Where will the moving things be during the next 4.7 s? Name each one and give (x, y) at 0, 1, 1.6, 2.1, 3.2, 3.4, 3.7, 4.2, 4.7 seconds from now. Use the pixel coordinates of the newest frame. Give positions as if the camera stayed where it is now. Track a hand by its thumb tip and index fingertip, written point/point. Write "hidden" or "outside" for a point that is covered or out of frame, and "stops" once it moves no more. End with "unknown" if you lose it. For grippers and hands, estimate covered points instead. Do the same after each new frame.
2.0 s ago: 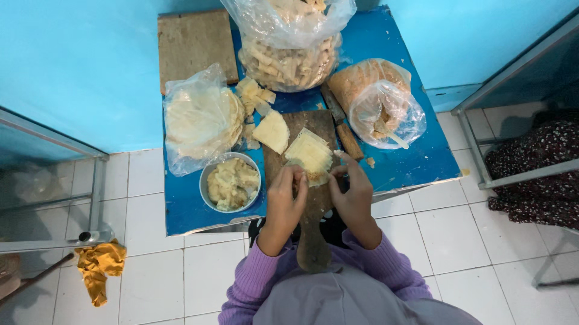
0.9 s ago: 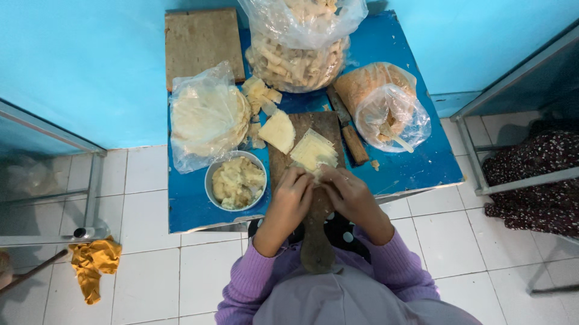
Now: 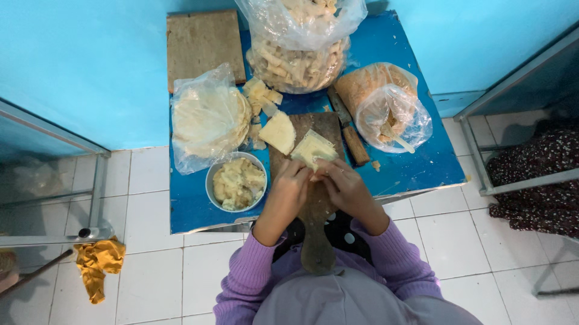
small white plastic spoon: (401, 142) (401, 142) (401, 142) (401, 142) (397, 134) (397, 131) (401, 133) (345, 168) (322, 179)
thin pale pastry wrapper: (314, 172) (313, 167) (312, 160) (331, 166) hidden hidden hidden hidden hidden
thin pale pastry wrapper: hidden hidden hidden (314, 155) (314, 155) (314, 155) (314, 156) (310, 172) (311, 174)
left hand: (307, 179)/(312, 171) (308, 166)/(307, 163) (305, 157)/(304, 147) (326, 176)/(309, 152) (303, 171)/(294, 167) (303, 172)/(294, 166) (304, 169)/(297, 165) (299, 182)/(291, 166) (291, 180)/(288, 170)
right hand: (321, 177)/(317, 160) (321, 174)/(318, 153) (318, 161)/(315, 142) (337, 172)/(331, 140) (396, 137)/(403, 126) (397, 134)/(406, 120) (410, 135)/(422, 123) (367, 167)/(376, 153) (344, 188)/(342, 183)

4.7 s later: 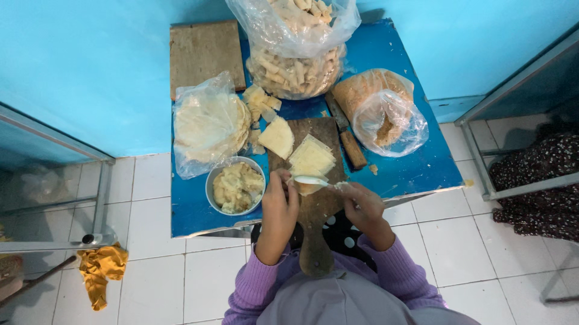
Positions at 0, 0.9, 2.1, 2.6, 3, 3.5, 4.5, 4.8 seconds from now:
small white plastic spoon: (321, 182) (392, 144) stops
left hand: (291, 184)/(287, 174) (299, 188)/(301, 172) (304, 194)/(309, 181) (304, 192)/(306, 181) (304, 189)/(305, 178) (307, 198)/(307, 184) (300, 183)/(303, 177) (299, 175)/(300, 171)
right hand: (344, 191)/(341, 187) (328, 186)/(334, 169) (319, 181)/(332, 152) (316, 189)/(324, 161) (316, 188)/(319, 167) (316, 185)/(314, 169) (313, 180)/(308, 155) (312, 177)/(306, 154)

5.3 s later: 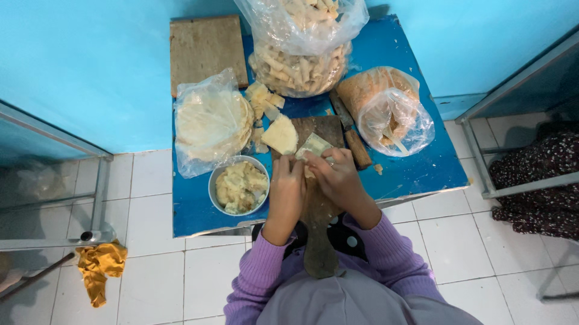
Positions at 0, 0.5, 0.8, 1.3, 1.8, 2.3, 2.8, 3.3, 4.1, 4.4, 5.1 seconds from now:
small white plastic spoon: (396, 143) (396, 143) (396, 143) (396, 142) (395, 141) (394, 139) (407, 150) (329, 180) (329, 179) (344, 172) (406, 145)
thin pale pastry wrapper: (308, 164) (314, 162) (336, 166) hidden hidden hidden hidden hidden hidden hidden hidden
thin pale pastry wrapper: hidden hidden (317, 156) (317, 156) (317, 156) (316, 165) (313, 184) stops
left hand: (301, 175)/(302, 162) (315, 170)/(302, 147) (323, 177)/(306, 154) (309, 170)/(297, 160) (307, 171)/(298, 163) (305, 172)/(299, 160) (300, 190)/(290, 172) (298, 186)/(291, 170) (308, 184)/(293, 163) (298, 183)/(290, 166) (293, 194)/(297, 181)
right hand: (311, 169)/(306, 152) (322, 166)/(325, 136) (344, 170)/(337, 134) (389, 91)/(402, 55) (395, 145)/(405, 132) (404, 141)/(413, 125) (432, 156)/(440, 145) (355, 178)/(357, 167) (358, 180)/(363, 170) (372, 174)/(380, 161) (340, 184)/(349, 168)

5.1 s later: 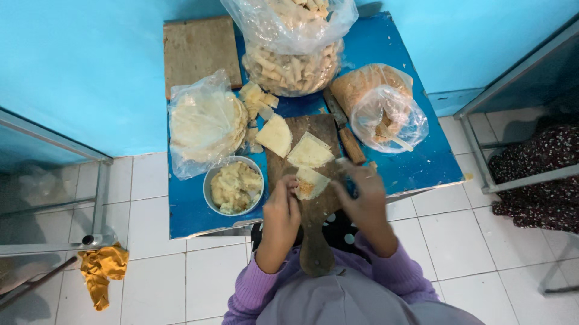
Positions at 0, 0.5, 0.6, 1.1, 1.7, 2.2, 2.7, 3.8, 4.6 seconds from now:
thin pale pastry wrapper: (310, 183) (310, 179) (309, 179) (308, 176) (307, 176) (307, 178) (306, 174) (301, 167) (329, 165)
left hand: (289, 193)/(293, 180) (305, 190)/(304, 184) (306, 190)/(305, 183) (306, 191)/(306, 184) (305, 195)/(307, 184) (303, 187)/(304, 182) (302, 190)/(304, 184) (295, 175)/(294, 158) (313, 177)/(301, 158)
right hand: (336, 182)/(344, 166) (324, 183)/(329, 161) (319, 185)/(324, 165) (314, 193)/(316, 172) (318, 195)/(317, 174) (317, 185)/(312, 164) (313, 185)/(308, 161) (308, 175)/(304, 159) (336, 168)/(329, 135)

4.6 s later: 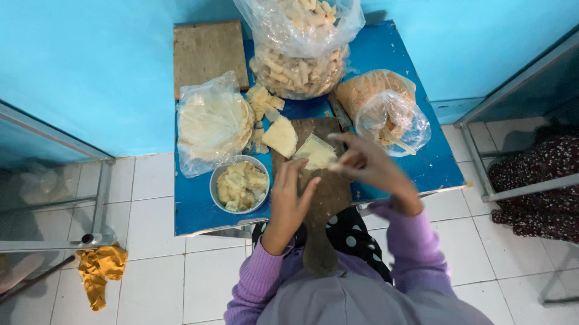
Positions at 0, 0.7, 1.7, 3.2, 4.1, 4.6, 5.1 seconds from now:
small white plastic spoon: (403, 145) hidden (397, 141) (326, 184) (388, 142) stops
thin pale pastry wrapper: (315, 153) (315, 153) (318, 177) (312, 183) (316, 184) (312, 178) (312, 177)
left hand: (317, 178)/(306, 159) (305, 167)/(296, 161) (304, 182)/(299, 163) (294, 185)/(288, 172) (306, 191)/(309, 182) stops
right hand: (339, 171)/(333, 138) (392, 133)/(402, 120) (408, 142)/(413, 129) (348, 191)/(349, 187) (331, 191)/(337, 166) (322, 185)/(330, 157) (323, 199)/(320, 171)

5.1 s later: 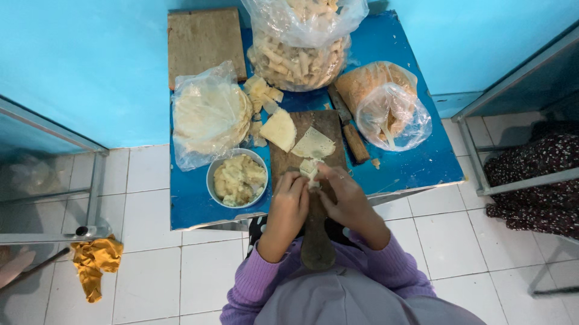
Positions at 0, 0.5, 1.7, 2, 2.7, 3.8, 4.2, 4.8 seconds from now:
thin pale pastry wrapper: (313, 144) (313, 144) (313, 144) (313, 144) (313, 144) (313, 144) (313, 144) (318, 157)
left hand: (306, 188)/(306, 179) (307, 188)/(306, 182) (302, 175)/(302, 171) (301, 174)/(299, 168) (310, 172)/(298, 151) (305, 150)/(296, 142) (302, 144)/(297, 139) (301, 154)/(299, 152)
right hand: (321, 194)/(319, 165) (319, 192)/(321, 165) (314, 170)/(310, 149) (311, 171)/(306, 153) (319, 167)/(320, 136) (393, 136)/(404, 121) (389, 136)/(403, 118) (400, 131)/(408, 118)

